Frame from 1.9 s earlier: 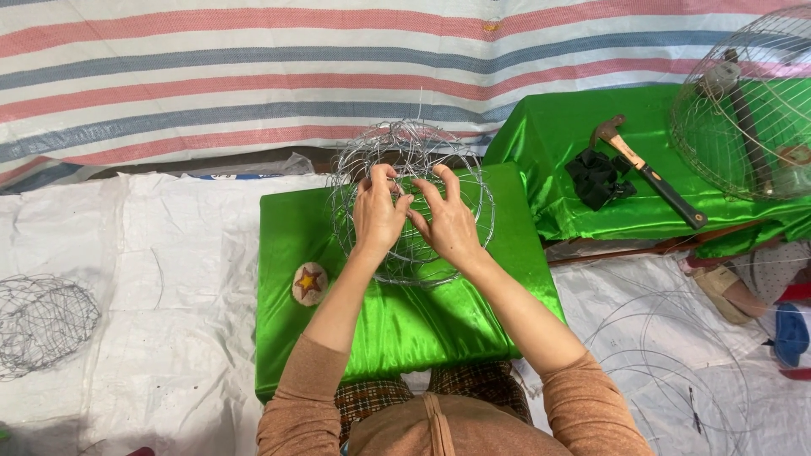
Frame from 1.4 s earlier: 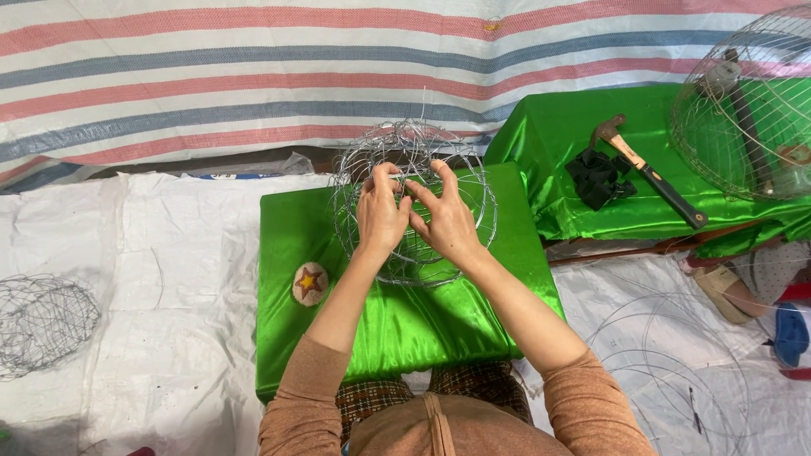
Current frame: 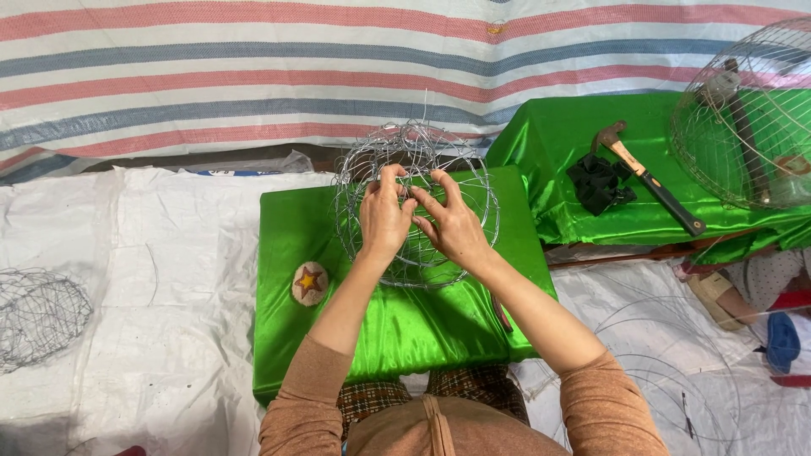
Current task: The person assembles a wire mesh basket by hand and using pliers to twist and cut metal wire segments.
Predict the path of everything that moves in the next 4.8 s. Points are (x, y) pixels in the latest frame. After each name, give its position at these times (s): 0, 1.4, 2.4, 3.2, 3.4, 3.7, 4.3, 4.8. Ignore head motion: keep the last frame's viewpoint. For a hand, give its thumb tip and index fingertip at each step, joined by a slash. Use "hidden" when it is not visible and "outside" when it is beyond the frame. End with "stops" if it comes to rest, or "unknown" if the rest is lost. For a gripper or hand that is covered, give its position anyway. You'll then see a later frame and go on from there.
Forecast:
left hand: (412, 203)/(404, 174) (398, 199)/(397, 184) (403, 204)/(399, 195) (406, 206)/(398, 194) (405, 206)/(398, 195) (405, 203)/(398, 194) (390, 192)/(393, 187) (394, 193)/(397, 184)
right hand: (414, 217)/(412, 189) (417, 207)/(418, 190) (422, 186)/(437, 151) (413, 199)/(411, 193) (411, 197)/(410, 192) (411, 194)/(411, 193) (416, 191)/(407, 190) (415, 194)/(415, 199)

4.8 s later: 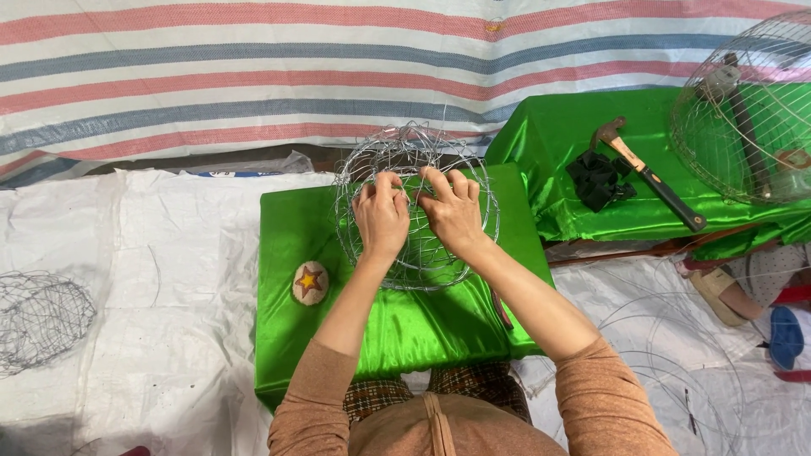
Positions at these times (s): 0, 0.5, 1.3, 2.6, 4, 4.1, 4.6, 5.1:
left hand: (399, 195)/(402, 185) (437, 264)/(439, 248) (423, 235)/(427, 228) (412, 236)/(419, 230) (421, 209)/(420, 201) (422, 207)/(422, 203) (416, 223)/(423, 218) (418, 220)/(417, 216)
right hand: (419, 195)/(420, 200) (421, 197)/(423, 200) (432, 198)/(432, 194) (425, 207)/(418, 193) (416, 218)/(411, 213) (417, 216)/(412, 214) stops

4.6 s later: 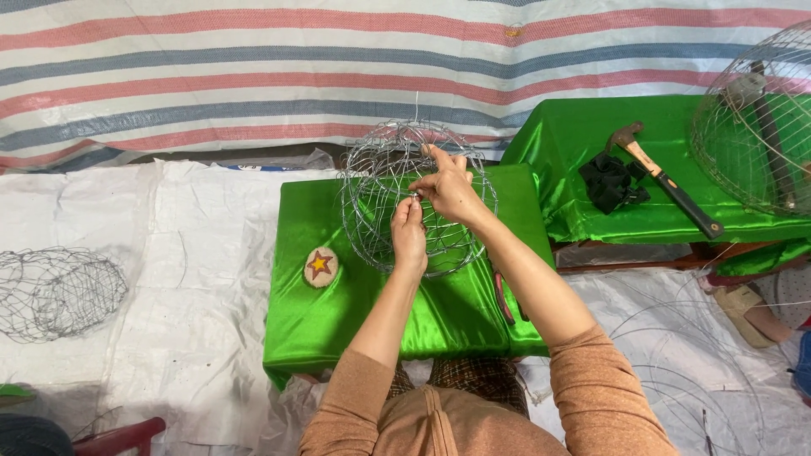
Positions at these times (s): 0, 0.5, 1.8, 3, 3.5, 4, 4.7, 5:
left hand: (415, 203)/(422, 198) (418, 202)/(419, 199) (401, 188)/(406, 169) (416, 204)/(418, 194) (421, 196)/(418, 200) (418, 186)/(410, 201) (373, 202)/(378, 195) (412, 264)/(408, 247)
right hand: (418, 192)/(409, 190) (421, 194)/(409, 191) (408, 218)/(415, 197) (416, 224)/(428, 215) (414, 223)/(417, 220) (413, 225)/(415, 219) (422, 250)/(429, 244) (456, 234)/(451, 234)

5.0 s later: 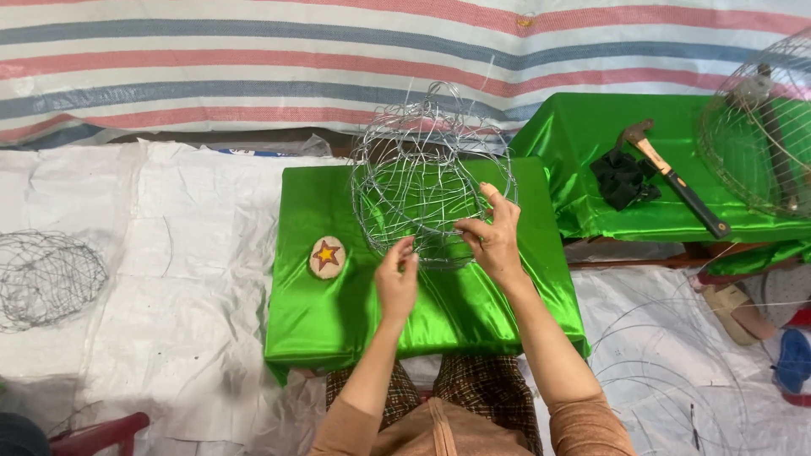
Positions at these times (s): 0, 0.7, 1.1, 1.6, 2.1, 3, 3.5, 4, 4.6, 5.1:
left hand: (416, 257)/(413, 239) (427, 237)/(407, 235) (432, 247)/(423, 234) (435, 249)/(432, 242) (421, 245)/(419, 238) (411, 238)/(401, 217) (413, 242)/(405, 219) (413, 241)/(405, 219) (413, 240)/(403, 215) (418, 163)/(409, 137)
right hand: (460, 227)/(457, 227) (460, 234)/(459, 224) (463, 230)/(463, 221) (463, 229)/(463, 227) (463, 229)/(461, 225) (442, 212)/(460, 186) (434, 192)/(441, 162) (487, 172)/(489, 156) (438, 179)/(430, 168) (439, 143)/(439, 150)

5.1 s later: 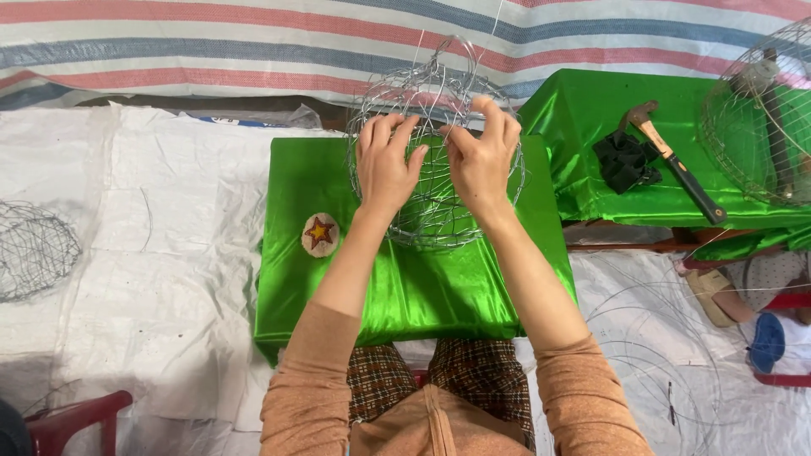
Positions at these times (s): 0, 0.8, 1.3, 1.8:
left hand: (423, 148)/(415, 120) (415, 154)/(420, 142) (419, 164)/(425, 148) (416, 144)/(419, 151)
right hand: (447, 127)/(447, 135) (425, 135)/(430, 129) (430, 134)/(422, 124) (432, 151)/(435, 149)

